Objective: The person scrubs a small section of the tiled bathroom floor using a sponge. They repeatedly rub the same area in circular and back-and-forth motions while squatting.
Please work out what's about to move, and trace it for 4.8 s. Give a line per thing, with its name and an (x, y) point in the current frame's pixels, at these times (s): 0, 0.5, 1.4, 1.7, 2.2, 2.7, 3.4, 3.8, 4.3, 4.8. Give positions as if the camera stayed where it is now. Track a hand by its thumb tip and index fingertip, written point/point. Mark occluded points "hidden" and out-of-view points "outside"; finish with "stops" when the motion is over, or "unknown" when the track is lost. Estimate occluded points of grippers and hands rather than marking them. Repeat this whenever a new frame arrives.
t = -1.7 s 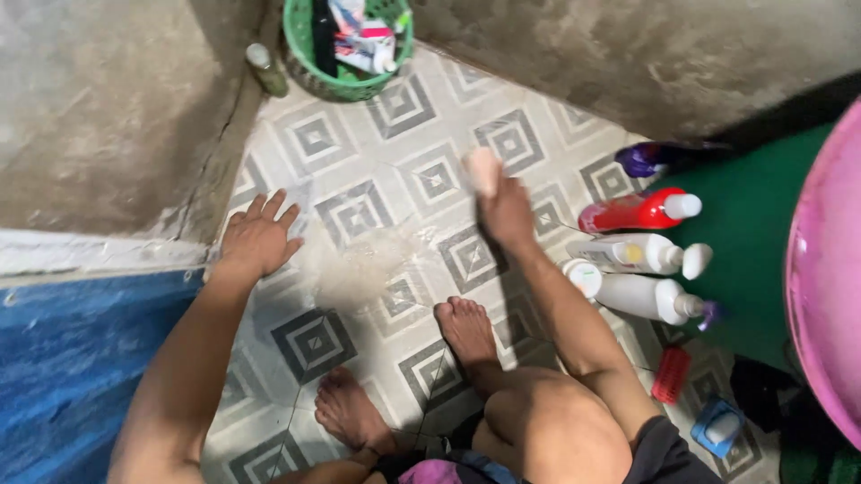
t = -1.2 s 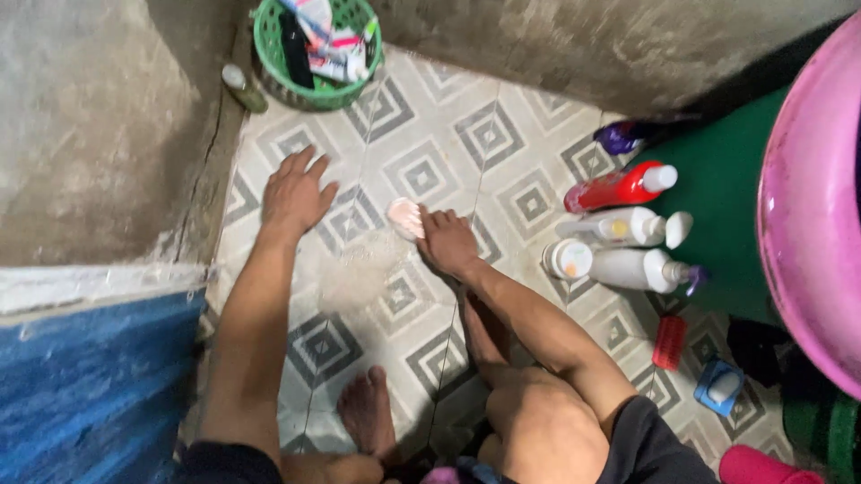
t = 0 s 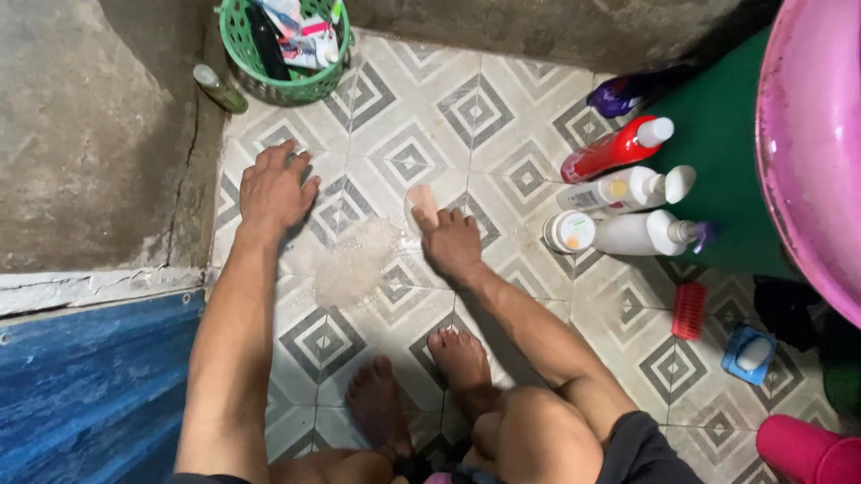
peach-colored scrubbing sponge: (424, 207) (440, 195) (490, 181) (449, 202) (537, 276) (493, 214) (449, 196) (423, 207) (341, 224) (390, 150)
left hand: (318, 182)/(307, 159) (327, 185)/(320, 162) (314, 189)/(306, 167) (314, 191)/(307, 170) (319, 189)/(313, 168) (328, 200)/(324, 179) (304, 198)/(298, 177) (282, 200)/(277, 180) (270, 199)/(260, 179) (244, 210)/(238, 193)
right hand: (424, 237)/(416, 216) (439, 219)/(445, 192) (494, 208)/(501, 175) (456, 231)/(453, 201) (532, 300)/(543, 268) (481, 239)/(494, 210) (456, 231)/(452, 201) (410, 203)/(424, 199) (355, 247)/(337, 221) (393, 171)/(392, 145)

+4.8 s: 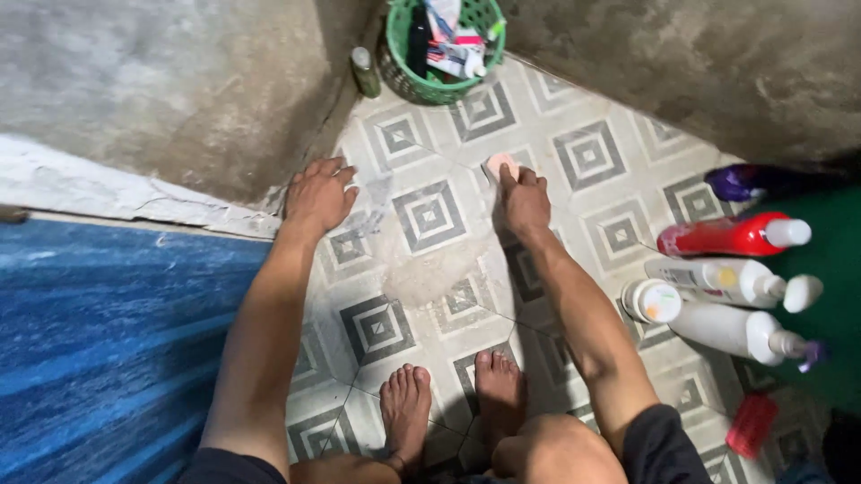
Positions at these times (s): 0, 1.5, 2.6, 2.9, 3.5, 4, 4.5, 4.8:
peach-colored scrubbing sponge: (502, 172) (532, 199) (479, 194) (399, 244) (588, 155) (469, 166) (610, 163) (438, 185)
left hand: (356, 189)/(353, 171) (379, 184)/(377, 167) (378, 184)/(381, 170) (354, 196)/(356, 181) (364, 232)/(360, 206) (362, 237)/(362, 208) (367, 240)/(370, 212) (365, 244)/(369, 216)
right hand: (498, 192)/(504, 168) (528, 198)/(534, 195) (481, 221)/(479, 191) (451, 231)/(455, 205) (574, 172)/(588, 152) (469, 178)/(479, 165) (542, 174)/(552, 153) (451, 206)/(448, 179)

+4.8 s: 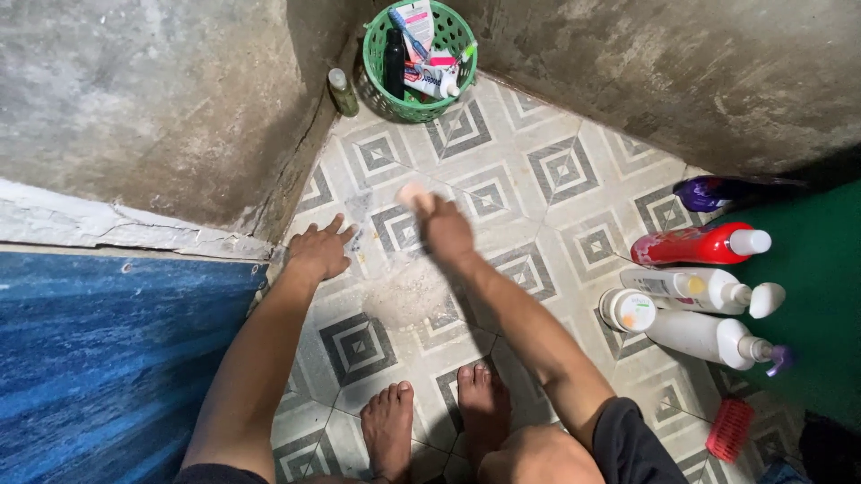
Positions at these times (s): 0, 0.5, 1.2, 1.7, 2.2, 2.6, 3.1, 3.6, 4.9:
peach-colored scrubbing sponge: (418, 200) (548, 184) (521, 166) (579, 128) (563, 121) (591, 136) (454, 179) (509, 143) (566, 155)
left hand: (347, 260)/(351, 233) (348, 259)/(353, 232) (359, 257)/(357, 230) (359, 254)/(360, 228) (358, 260)/(362, 229) (361, 260)/(360, 229) (359, 265)/(361, 233) (333, 251)/(328, 233) (305, 262)/(309, 240)
right hand: (432, 221)/(429, 194) (543, 203)/(550, 182) (514, 189)/(519, 164) (560, 144)/(578, 125) (551, 138)/(566, 118) (574, 153)/(593, 134) (461, 202)/(456, 181) (497, 163)/(511, 139) (551, 172)/(568, 151)

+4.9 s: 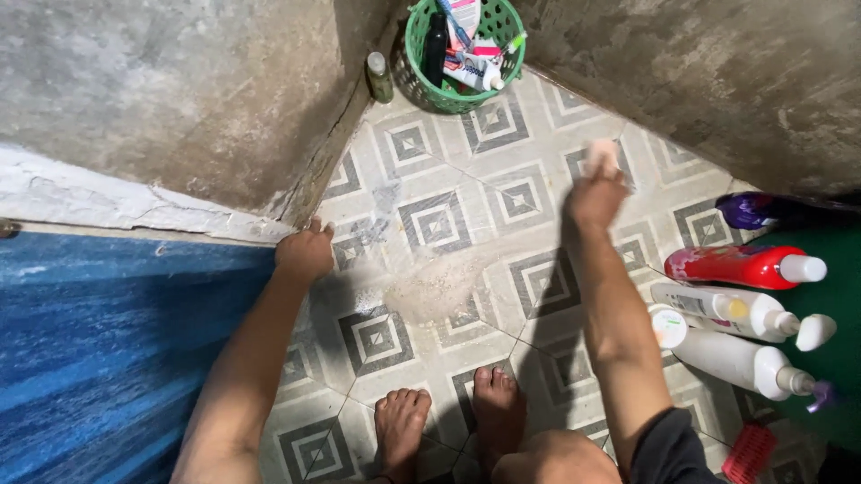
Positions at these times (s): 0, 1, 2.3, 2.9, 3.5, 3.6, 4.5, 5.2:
peach-colored scrubbing sponge: (603, 160) (371, 264) (391, 194) (348, 277) (378, 197) (365, 231) (375, 255) (405, 176)
left hand: (325, 250)/(330, 228) (369, 281)/(367, 252) (401, 206)/(389, 175) (358, 294)/(341, 262) (390, 209)/(372, 176) (376, 243)/(360, 213) (384, 268)/(376, 236) (412, 189)/(401, 158)
right hand: (586, 177)/(606, 156) (525, 278)/(525, 258) stops

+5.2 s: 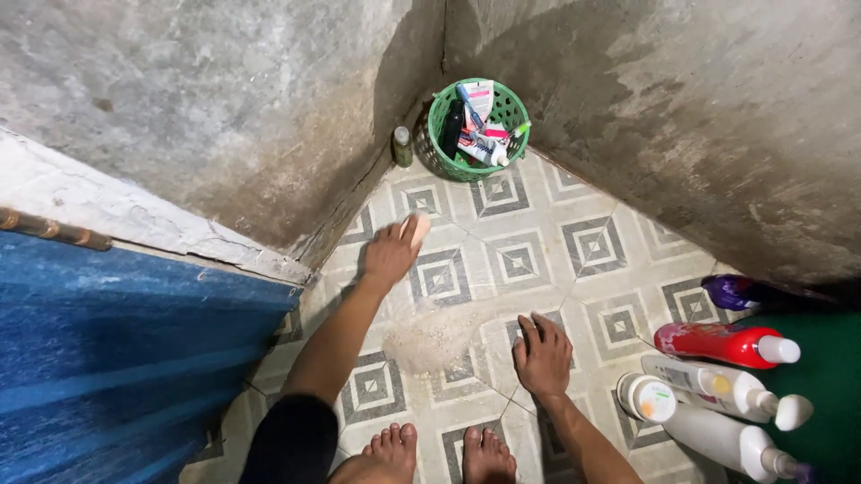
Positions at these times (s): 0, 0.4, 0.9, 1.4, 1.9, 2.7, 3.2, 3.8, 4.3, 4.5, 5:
peach-colored scrubbing sponge: (416, 231) (369, 313) (410, 236) (394, 265) (385, 289) (410, 258) (418, 228) (390, 312) (411, 216) (397, 287) (415, 220)
left hand: (421, 243)/(414, 216) (375, 330)/(368, 299) (418, 250)/(409, 220) (399, 274)/(396, 246) (395, 300)/(385, 273) (415, 268)/(410, 239) (423, 243)/(422, 215) (392, 326)/(399, 300) (417, 232)/(415, 205) (402, 300)/(403, 272) (423, 235)/(420, 208)
right hand: (520, 341)/(520, 319) (522, 341)/(523, 319) (523, 339)/(522, 317) (529, 267)/(531, 246) (520, 289)/(517, 274) (541, 293)/(540, 279) (538, 302)/(536, 287) (532, 308)/(529, 297) (528, 317)/(523, 307) (522, 315)/(519, 307) (516, 315)/(511, 307)

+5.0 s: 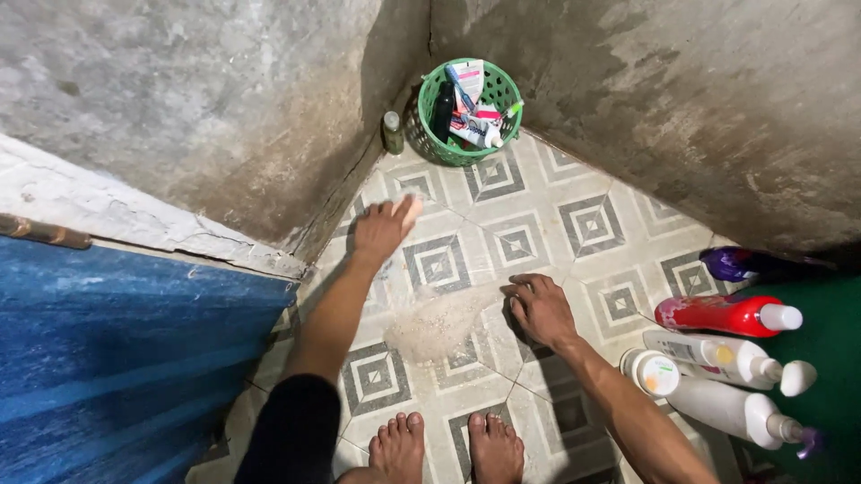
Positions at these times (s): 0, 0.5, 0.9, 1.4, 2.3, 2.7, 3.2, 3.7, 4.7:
peach-colored scrubbing sponge: (406, 210) (394, 301) (414, 209) (385, 302) (376, 310) (404, 209) (373, 325) (421, 204) (412, 239)
left hand: (414, 224)/(410, 197) (400, 316)/(398, 288) (419, 221)/(415, 195) (387, 319)/(389, 288) (382, 328)/(382, 297) (412, 222)/(407, 196) (376, 344)/(379, 315) (427, 218)/(425, 192) (415, 252)/(418, 225)

